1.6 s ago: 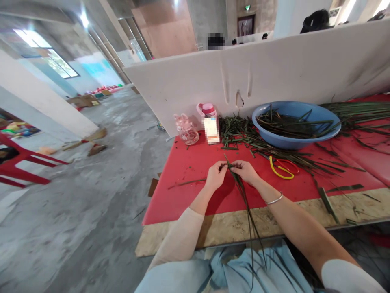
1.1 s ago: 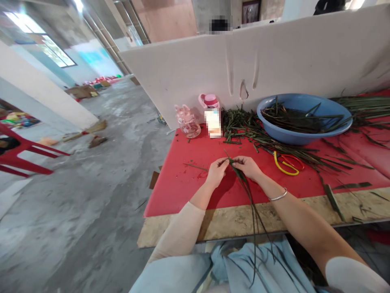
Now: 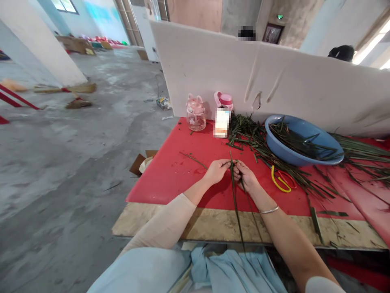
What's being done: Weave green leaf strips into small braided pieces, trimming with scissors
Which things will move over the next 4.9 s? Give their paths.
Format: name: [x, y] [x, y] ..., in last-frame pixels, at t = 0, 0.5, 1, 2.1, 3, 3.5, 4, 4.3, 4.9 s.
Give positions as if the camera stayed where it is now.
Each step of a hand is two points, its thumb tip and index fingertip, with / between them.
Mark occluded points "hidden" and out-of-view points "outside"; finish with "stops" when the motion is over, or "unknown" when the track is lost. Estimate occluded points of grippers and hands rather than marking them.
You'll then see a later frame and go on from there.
left hand: [232, 163]/[237, 162] [231, 161]/[233, 164] [235, 167]/[237, 165] [237, 169]/[240, 167] [229, 159]/[229, 157] [236, 167]/[233, 161] stops
right hand: [237, 163]/[234, 164] [249, 157]/[245, 156] [235, 165]/[236, 158] [237, 163]/[237, 162] [240, 172]/[240, 171] [235, 167]/[231, 166] [236, 167]/[235, 169] [235, 167]/[232, 168] [235, 167]/[232, 165]

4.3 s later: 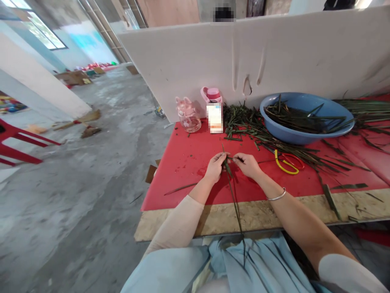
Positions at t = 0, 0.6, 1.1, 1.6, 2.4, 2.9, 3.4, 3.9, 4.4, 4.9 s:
braided green leaf piece with trailing strips: [227, 164] [229, 163] [232, 164] [232, 164] [240, 166] [234, 158] [241, 152] [233, 161] [227, 158] [230, 159]
left hand: [227, 154]/[229, 155] [230, 156]/[231, 155] [231, 158]/[231, 157] [232, 161]/[232, 156] [237, 164]/[240, 158] [232, 157]/[232, 153] [209, 165]/[215, 154] [233, 157]/[235, 155] [225, 154]/[227, 151] [230, 155]/[232, 152]
right hand: [234, 159]/[232, 161] [234, 159]/[230, 158] [235, 160]/[232, 160] [234, 160]/[232, 160] [236, 161]/[232, 161] [235, 158]/[234, 155] [240, 150]/[241, 152] [235, 159]/[235, 156] [236, 159]/[236, 162] [246, 149]/[245, 148]

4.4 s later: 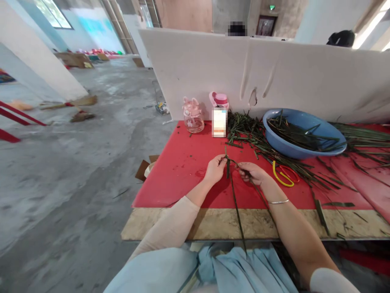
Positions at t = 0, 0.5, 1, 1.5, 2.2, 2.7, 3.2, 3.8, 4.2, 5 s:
braided green leaf piece with trailing strips: [228, 164] [231, 165] [234, 166] [234, 166] [235, 166] [236, 167] [233, 166] [228, 164] [230, 164] [224, 165]
left hand: [227, 159]/[229, 156] [232, 161]/[234, 158] [235, 164]/[237, 161] [233, 164]/[235, 159] [235, 166]/[239, 161] [237, 166]/[242, 163] [235, 164]/[236, 160] [227, 158]/[226, 152] [229, 159]/[229, 156] [231, 162]/[230, 158]
right hand: [238, 166]/[237, 169] [248, 157]/[247, 156] [240, 159]/[239, 150] [239, 159]/[240, 159] [237, 162]/[239, 160] [238, 159]/[241, 158] [236, 163]/[235, 154] [234, 167]/[233, 159] [242, 165]/[239, 157] [239, 163]/[236, 159]

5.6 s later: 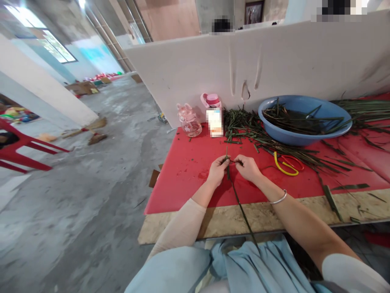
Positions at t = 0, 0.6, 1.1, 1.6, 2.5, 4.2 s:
braided green leaf piece with trailing strips: [228, 164] [232, 164] [231, 164] [234, 166] [238, 164] hidden
right hand: [235, 163]/[232, 163] [233, 161]/[232, 161] [233, 161]/[231, 159] [234, 160]/[235, 161] [235, 161]/[235, 161] [246, 150]/[240, 161]

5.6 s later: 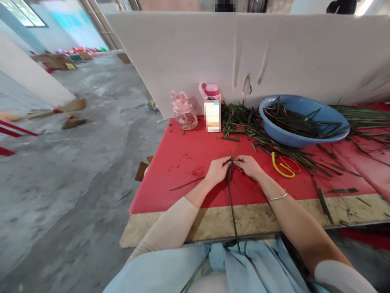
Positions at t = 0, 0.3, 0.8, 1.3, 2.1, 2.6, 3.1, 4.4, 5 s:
braided green leaf piece with trailing strips: [230, 166] [231, 167] [227, 161] [223, 159] [229, 164] [227, 164] [233, 164] [234, 162] [224, 159]
left hand: [232, 162]/[235, 159] [232, 161]/[235, 157] [227, 155]/[228, 152] [223, 154]/[225, 151] [229, 160]/[231, 156] [227, 158]/[229, 154] [232, 159]/[233, 155] [233, 162]/[233, 156] [223, 154]/[223, 149]
right hand: [233, 162]/[234, 164] [233, 163]/[236, 167] [243, 156]/[238, 157] [241, 154]/[236, 156] [230, 164]/[234, 165] [236, 169]/[237, 168] [243, 156]/[240, 150] [235, 159]/[235, 157] [235, 160]/[231, 159]

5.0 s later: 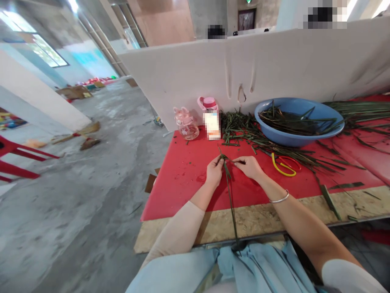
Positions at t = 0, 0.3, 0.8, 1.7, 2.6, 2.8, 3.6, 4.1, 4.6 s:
braided green leaf piece with trailing strips: [225, 164] [226, 164] [231, 168] [227, 166] [226, 168] [227, 167] [237, 165] [234, 162] [231, 166]
left hand: [223, 159]/[224, 155] [226, 160]/[226, 157] [235, 166]/[233, 160] [227, 161]/[229, 159] [229, 163]/[229, 160] [230, 164]/[232, 164] [233, 166]/[232, 165] [223, 162]/[226, 160] [227, 165]/[230, 161]
right hand: [235, 164]/[231, 163] [240, 167]/[237, 167] [242, 159]/[238, 159] [232, 164]/[230, 165] [231, 165]/[233, 168] [232, 165]/[233, 169] [237, 161]/[234, 160] [233, 164]/[233, 160] [230, 169]/[228, 162]

